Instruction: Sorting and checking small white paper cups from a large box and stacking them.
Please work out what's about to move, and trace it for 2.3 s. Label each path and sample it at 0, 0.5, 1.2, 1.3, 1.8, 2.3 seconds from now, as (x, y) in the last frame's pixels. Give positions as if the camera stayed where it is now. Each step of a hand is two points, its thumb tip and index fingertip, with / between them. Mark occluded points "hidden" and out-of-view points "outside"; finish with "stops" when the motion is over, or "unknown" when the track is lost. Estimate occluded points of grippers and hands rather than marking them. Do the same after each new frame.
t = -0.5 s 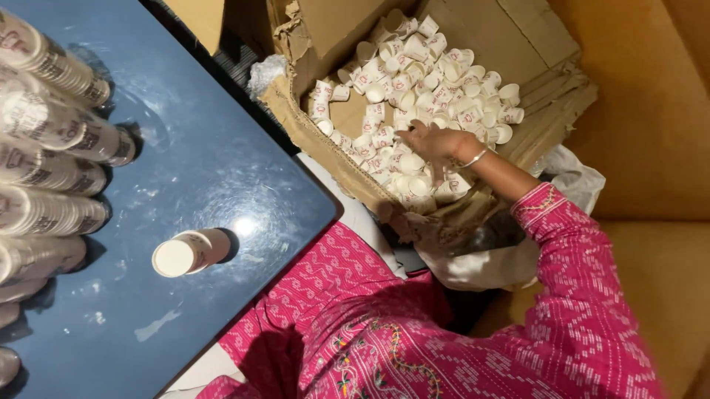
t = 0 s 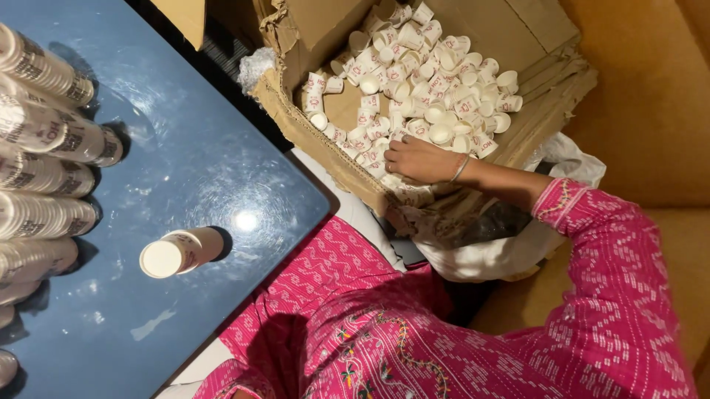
short stack of white paper cups: hidden hidden (316, 234) (299, 255) (285, 279) (275, 271)
white paper cup: hidden hidden (301, 232) (288, 257) (235, 357) (133, 370)
right hand: (406, 177)/(400, 168) (400, 156)/(401, 153) (303, 216)/(304, 213) (282, 240)/(287, 239) (264, 277)/(271, 271) (263, 264)/(265, 258)

